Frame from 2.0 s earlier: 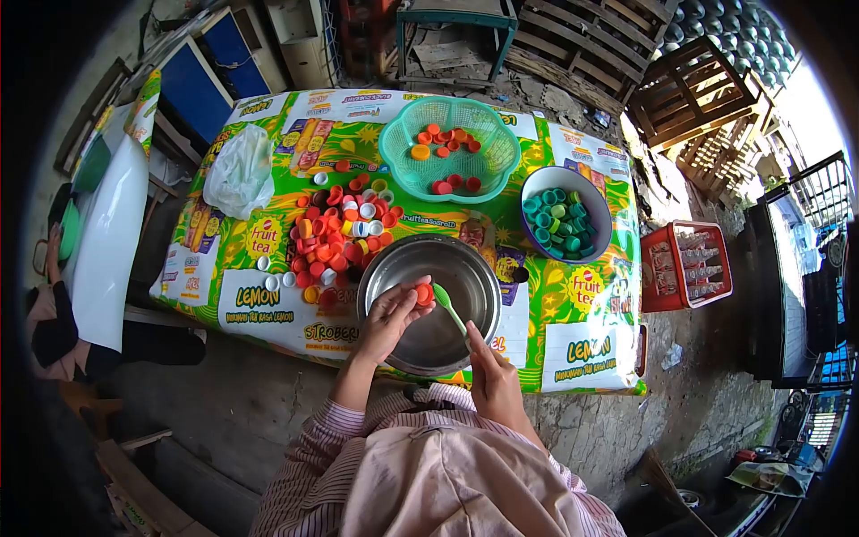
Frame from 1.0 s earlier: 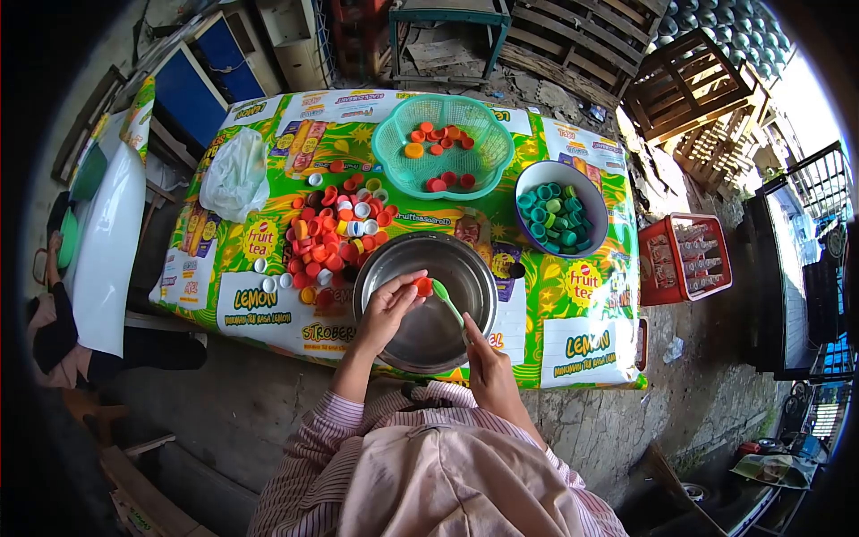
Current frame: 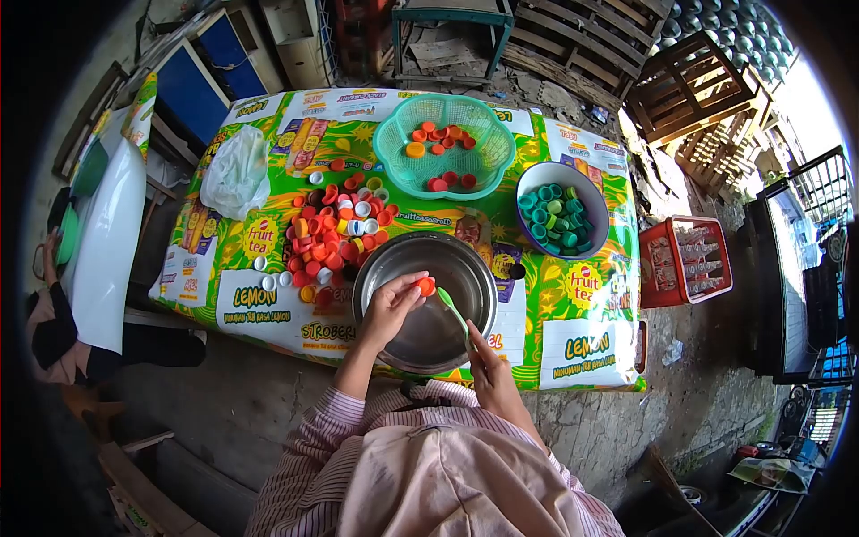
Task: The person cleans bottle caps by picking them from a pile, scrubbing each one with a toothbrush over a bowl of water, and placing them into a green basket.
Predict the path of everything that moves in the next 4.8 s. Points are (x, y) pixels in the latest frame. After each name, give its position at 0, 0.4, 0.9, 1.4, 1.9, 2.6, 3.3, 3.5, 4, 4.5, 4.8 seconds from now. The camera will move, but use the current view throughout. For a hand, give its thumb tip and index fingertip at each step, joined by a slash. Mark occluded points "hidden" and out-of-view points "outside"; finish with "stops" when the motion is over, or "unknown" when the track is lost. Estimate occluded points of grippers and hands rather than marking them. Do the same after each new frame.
green toothbrush: (458, 315) (475, 311) (470, 311) (465, 292) (448, 298) (461, 306) (473, 317) (469, 319) (467, 327) (475, 316) (482, 307)
orange bottle cap: (425, 286) (427, 309) (422, 306) (422, 279) (420, 280) (425, 281) (425, 299) (422, 308) (403, 275) (426, 280) (427, 163)
left hand: (418, 289)/(427, 276) (425, 312)/(432, 283) (426, 314)/(426, 282) (411, 280)/(422, 263) (411, 286)/(421, 266) (409, 281)/(426, 264) (431, 310)/(432, 293) (430, 316)/(431, 299) (386, 282)/(400, 251) (425, 286)/(434, 272) (425, 159)/(431, 156)
right hand: (472, 359)/(469, 325) (487, 356)/(489, 321) (483, 352)/(481, 318) (485, 338)/(482, 301) (474, 343)/(469, 307) (480, 350)/(479, 315) (494, 355)/(489, 324) (493, 361)/(485, 324) (486, 364)/(480, 332) (492, 355)/(489, 324) (495, 346)/(495, 315)

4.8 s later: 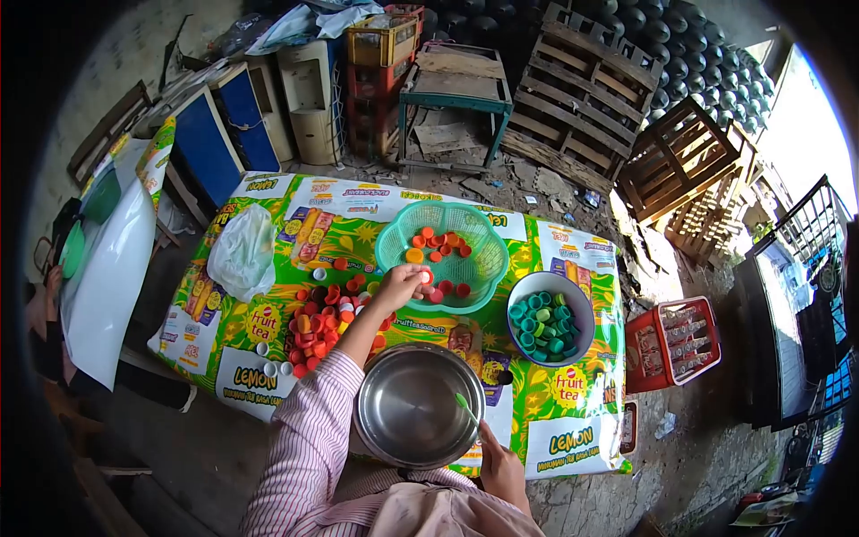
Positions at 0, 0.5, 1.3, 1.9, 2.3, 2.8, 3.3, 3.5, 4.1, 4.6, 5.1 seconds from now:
green toothbrush: (471, 415) (449, 412) (447, 422) (445, 415) (455, 425) (469, 428) (480, 427) (474, 429) (437, 424) stops
orange bottle cap: hidden hidden hidden hidden hidden (349, 401) (411, 416) (410, 414) (413, 415) (409, 412) (412, 405)
left hand: (424, 273)/(429, 269) (336, 341)/(332, 327) (326, 412)/(315, 396) (336, 389)/(333, 380) (333, 393)/(334, 382) (346, 411)/(339, 395) (412, 424)/(414, 396) (412, 420)/(410, 400) (417, 422)/(372, 379) (415, 417)/(365, 374) (416, 413)/(368, 370)
right hand: (481, 448)/(482, 422) (465, 448)/(463, 419) (452, 456)/(461, 427) (455, 449)/(460, 419) (471, 457)/(470, 427) (486, 461)/(485, 433) (489, 462)/(492, 434) (484, 466)/(487, 438) (462, 450)/(452, 426) stops

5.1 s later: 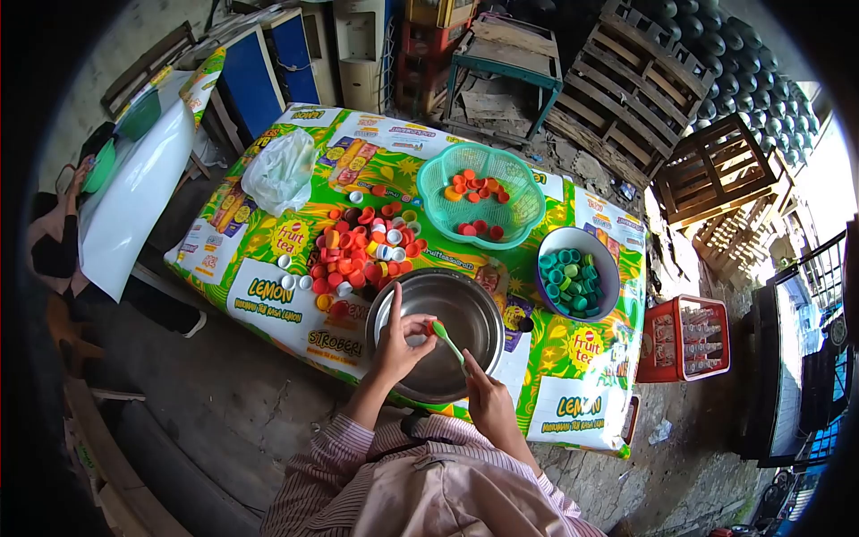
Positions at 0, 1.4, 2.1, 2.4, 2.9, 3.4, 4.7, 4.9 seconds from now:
green toothbrush: (454, 346) (450, 343) (450, 341) (459, 338) (458, 337) (464, 335) (463, 343) (473, 342)
left hand: (434, 338)/(394, 283) (427, 326)/(432, 319) (424, 324)/(430, 318) (425, 326)/(431, 318) (421, 327)/(433, 316) (413, 325)/(428, 311) (436, 342)/(396, 288) (437, 349)/(408, 297)
right hand: (470, 383)/(469, 352) (465, 380)/(464, 350) (468, 379)/(467, 349) (471, 379)/(473, 348) (468, 382)/(471, 348) (477, 383)/(479, 347) (480, 384)/(482, 351) (486, 381)/(486, 348)

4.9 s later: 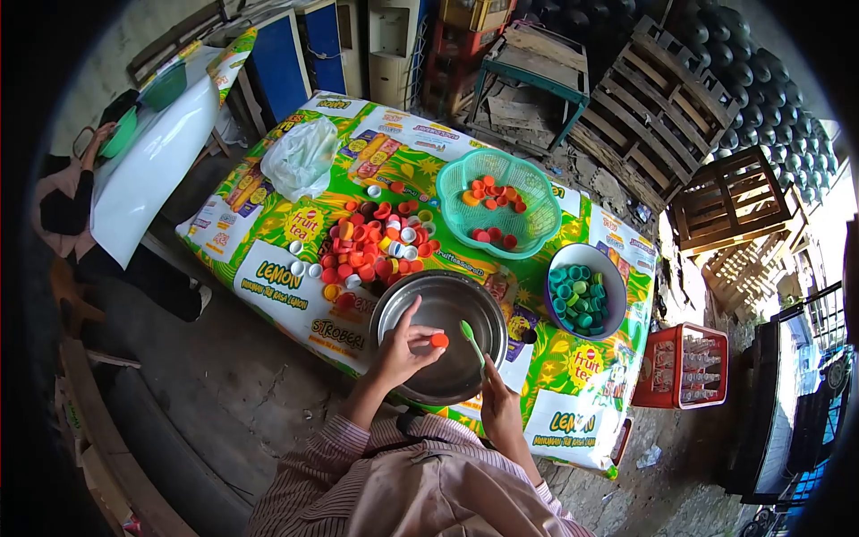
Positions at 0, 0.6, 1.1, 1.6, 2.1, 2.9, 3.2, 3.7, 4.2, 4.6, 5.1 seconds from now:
green toothbrush: (476, 348) (474, 353) (481, 360) (488, 354) (472, 352) (486, 366) (499, 359) (496, 368) (495, 358) (463, 345) (467, 351)
orange bottle cap: (439, 341) (435, 348) (499, 211) hidden hidden hidden hidden hidden hidden hidden hidden
orange bottle cap: hidden hidden hidden hidden hidden (394, 223) (425, 311) (434, 340) (447, 338) (443, 332) (441, 333)
left hand: (440, 351)/(416, 296) (440, 354)/(444, 338) (496, 207)/(499, 202) (390, 204)/(385, 186) (417, 256)/(416, 247) (403, 227)/(401, 227) (425, 320)/(426, 297) (429, 348)/(448, 311) (442, 336)/(443, 339) (431, 332)/(436, 333) (427, 332)/(439, 331)
right hand: (484, 388)/(488, 356) (491, 392)/(493, 361) (488, 395)/(493, 369) (491, 391)/(500, 364) (464, 388)/(477, 361) (480, 401)/(492, 377) (490, 391)/(503, 368) (489, 405)/(502, 379) (486, 398)/(504, 367) (465, 388)/(468, 357) (467, 391)/(476, 360)

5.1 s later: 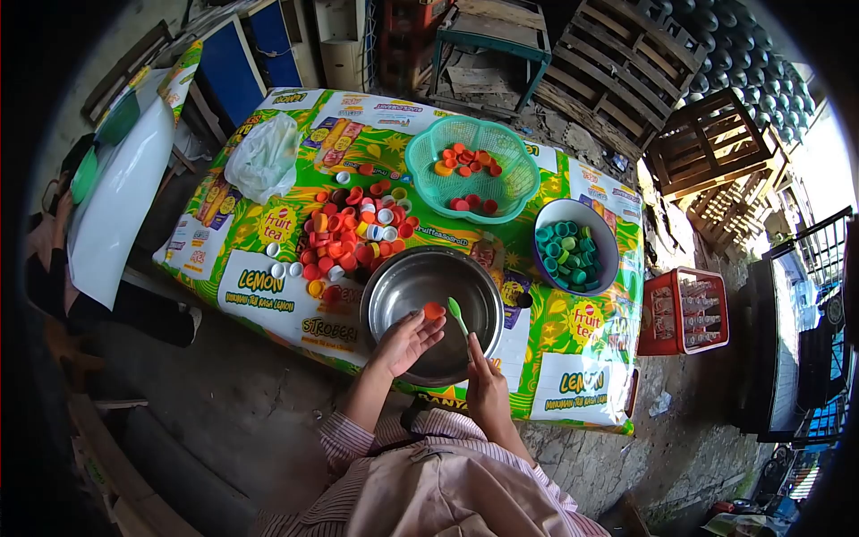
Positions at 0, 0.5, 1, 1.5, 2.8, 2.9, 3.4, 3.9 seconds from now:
green toothbrush: (463, 326) (447, 328) (455, 326) (463, 325) (455, 321) stops
left hand: (419, 312)/(431, 310) (426, 315)/(439, 309) (433, 325)/(439, 320) (426, 323)/(432, 317) (426, 312)/(437, 300) (425, 309)/(436, 299) stops

